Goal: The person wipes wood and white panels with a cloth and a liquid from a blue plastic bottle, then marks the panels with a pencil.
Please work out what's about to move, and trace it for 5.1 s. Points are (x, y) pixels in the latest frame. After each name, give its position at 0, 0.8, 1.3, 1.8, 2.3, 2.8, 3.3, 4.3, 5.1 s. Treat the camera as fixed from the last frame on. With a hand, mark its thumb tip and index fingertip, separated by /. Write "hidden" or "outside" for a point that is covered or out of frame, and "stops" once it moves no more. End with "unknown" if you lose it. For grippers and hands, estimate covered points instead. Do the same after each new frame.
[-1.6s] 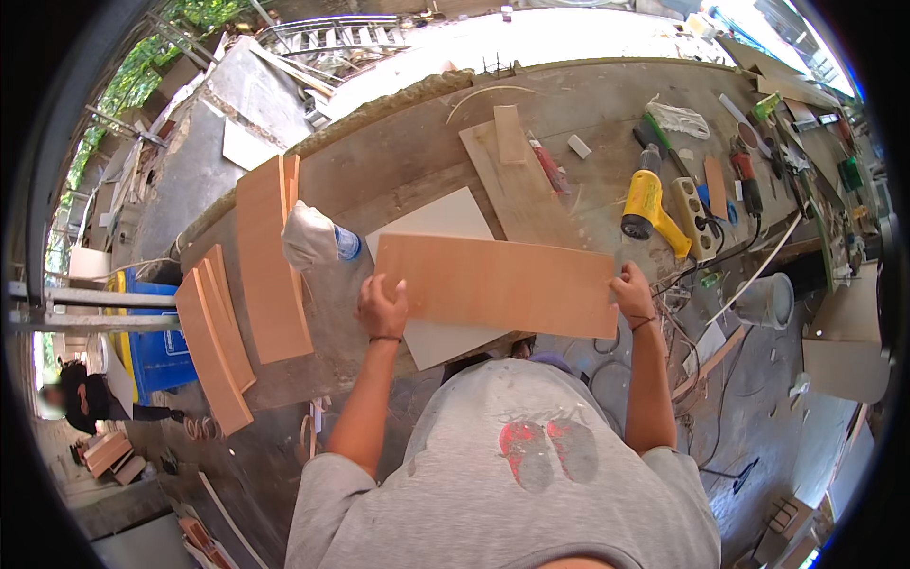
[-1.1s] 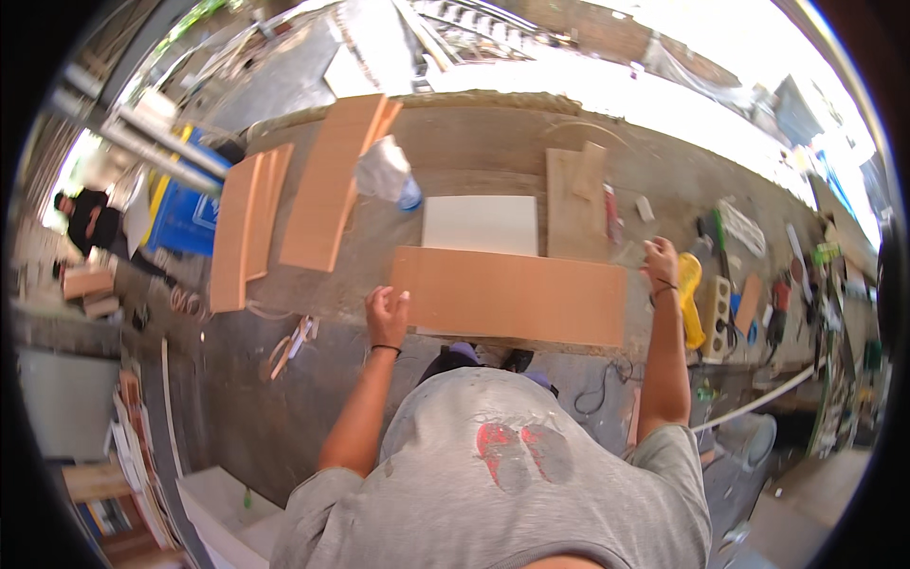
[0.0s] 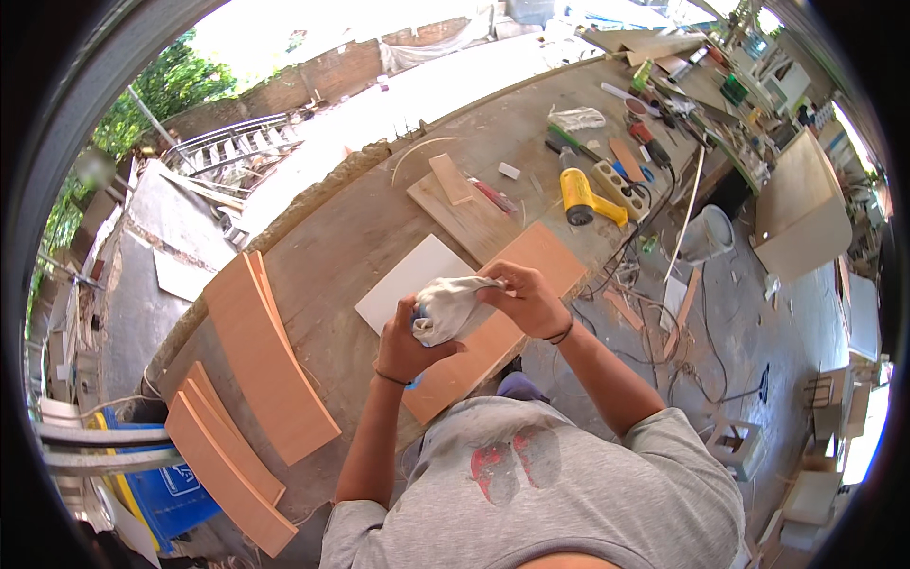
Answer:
off-white cloth: (448, 306) (485, 312) (489, 316) (490, 311) (479, 296) (518, 251) (484, 293) (581, 254) (396, 350)
blue plastic bottle: (418, 349) (419, 322) (422, 316) (418, 314) (322, 315) stops
left hand: (461, 343)/(423, 298) (435, 349)/(423, 310) (434, 340)/(424, 305) (441, 331)/(422, 296) (350, 311)/(311, 313) (398, 368)/(376, 360) (390, 371)/(371, 364) (394, 370)/(377, 365) (398, 428)/(428, 409)
right hand: (480, 294)/(480, 287) (496, 302)/(487, 293) (506, 303)/(492, 293) (514, 303)/(503, 291) (454, 322)/(447, 297) (498, 269)/(500, 245) (469, 321)/(456, 297) (555, 275)/(567, 250) (416, 393)/(390, 381)

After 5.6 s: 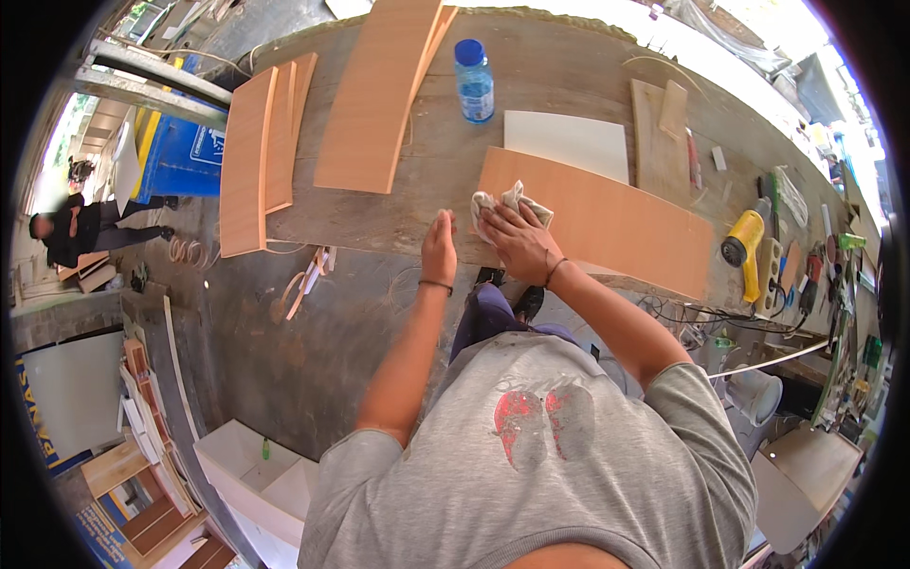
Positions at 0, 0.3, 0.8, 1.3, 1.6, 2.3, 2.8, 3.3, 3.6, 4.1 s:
off-white cloth: (512, 205) (697, 258) (694, 284) (685, 278) (511, 219) (553, 237) (566, 228) (509, 178) (509, 191) (708, 248)
left hand: (445, 214)/(456, 213) (477, 216)/(473, 209) (463, 211)/(460, 215) (468, 211)/(463, 210) (466, 210)/(464, 208) (457, 193)/(471, 198) (462, 204)/(473, 213) (448, 207)/(479, 223) (477, 215)/(477, 209) (489, 241)/(476, 201)
right hand: (505, 248)/(487, 220) (652, 261)/(664, 235) (666, 308)/(676, 278) (654, 302)/(661, 269) (501, 265)/(489, 230) (527, 287)/(524, 242) (532, 278)/(534, 231) (486, 213)/(478, 184) (486, 229)/(478, 197) (673, 229)/(692, 223)

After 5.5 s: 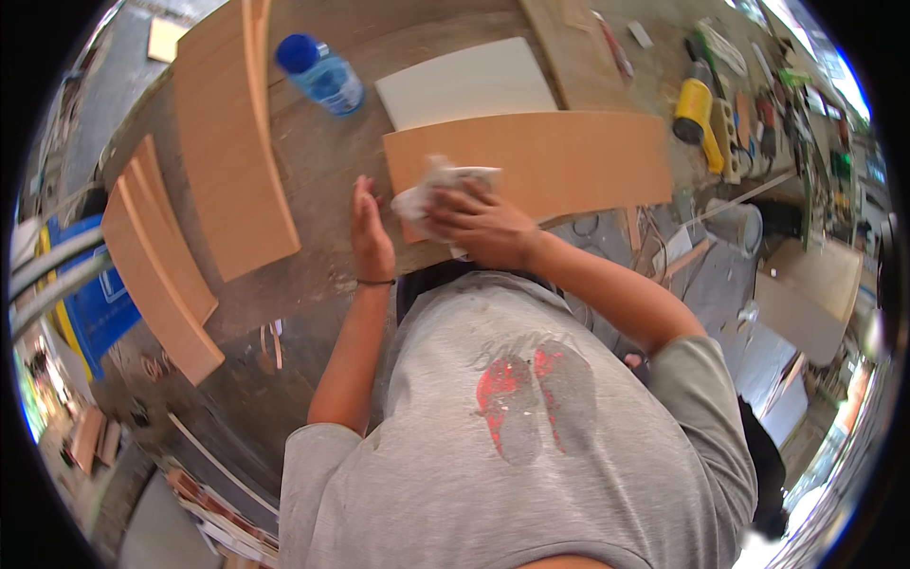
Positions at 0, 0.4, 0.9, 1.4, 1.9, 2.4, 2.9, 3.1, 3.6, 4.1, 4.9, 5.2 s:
long wood-grain panel: (529, 168) (529, 168) (533, 167) (555, 159) (557, 156) (557, 156) (562, 159) stops
off-white cloth: (444, 189) (440, 185) (575, 175) (664, 148) (594, 163) (722, 160) (662, 175) (659, 171) (657, 142) (649, 124) (648, 122) (654, 152)
left hand: (367, 199)/(373, 180) (401, 187)/(398, 182) (405, 186)/(376, 182) (399, 169)/(361, 161) (514, 123)/(487, 101) (485, 118)/(464, 106) (490, 119)/(472, 124) stops
right hand: (467, 241)/(434, 217) (459, 247)/(423, 226) (570, 224)/(564, 192) (664, 168)/(663, 149) (624, 190)/(621, 174) (747, 178)/(747, 171) (659, 185)/(660, 177) (659, 180)/(657, 171) (657, 147)/(655, 142) (652, 137)/(652, 136) (652, 126)/(651, 130) (654, 145)/(653, 149)

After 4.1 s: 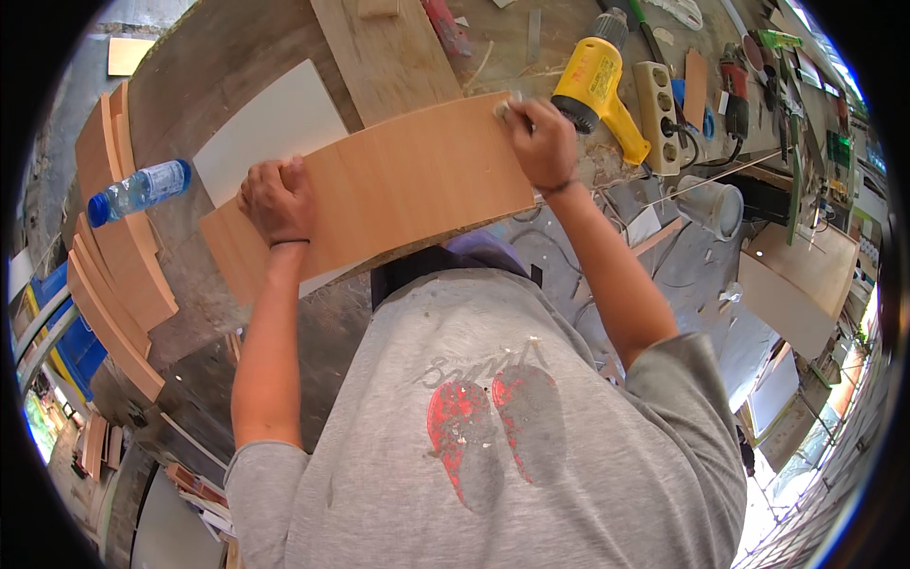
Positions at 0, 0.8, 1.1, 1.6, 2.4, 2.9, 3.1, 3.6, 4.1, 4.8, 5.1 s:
off-white cloth: (506, 108) (510, 104) (522, 143) (514, 113) (518, 201) (517, 160) (512, 165) (516, 149) (515, 190) (512, 163) (534, 202)
right hand: (512, 125)/(514, 123) (513, 109)/(518, 113) (518, 135)/(523, 138) (514, 122)/(520, 126) (512, 162)/(517, 164) (500, 98)/(507, 105) (507, 128)/(513, 133) (499, 93)/(509, 100) (516, 169)/(522, 172) (494, 88)/(500, 93) (509, 199)/(516, 203)

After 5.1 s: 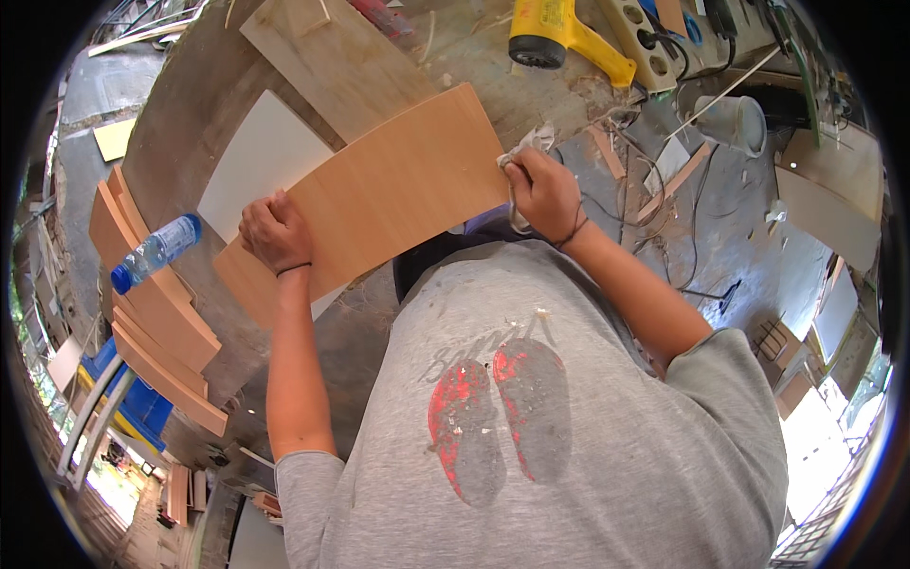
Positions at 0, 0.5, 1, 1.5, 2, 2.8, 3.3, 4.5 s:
off-white cloth: (530, 154) (534, 200) (514, 179) (525, 204) (527, 210) (527, 192) (537, 215) (527, 119)
right hand: (503, 158)/(513, 160) (537, 218)/(543, 218) (514, 173)/(518, 168) (511, 164)/(521, 168) (510, 153)/(520, 160) (508, 151)/(517, 159) (512, 159)/(522, 169) (453, 89)/(453, 83)

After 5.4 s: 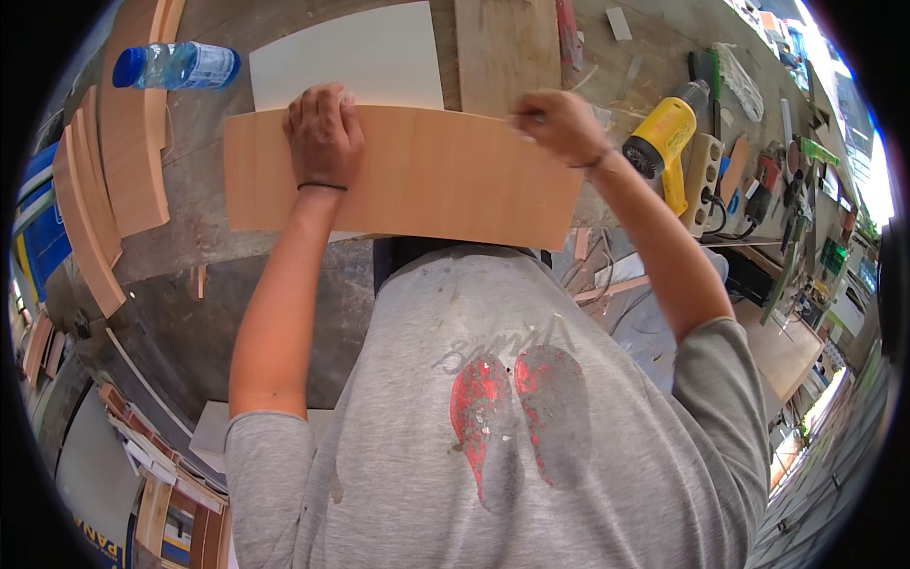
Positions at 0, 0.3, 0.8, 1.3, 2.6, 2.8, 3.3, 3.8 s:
off-white cloth: (597, 119) (551, 141) (547, 137) (522, 130) (563, 137) (550, 135) (579, 141) (536, 129)
left hand: (352, 99)/(341, 88) (338, 99)/(337, 83) stops
right hand: (507, 116)/(506, 114) (544, 128)/(546, 125) (541, 127)/(543, 121) (526, 120)/(530, 116) (549, 130)/(550, 127) (555, 127)/(555, 126) (570, 135)/(569, 132) (533, 121)/(535, 117)

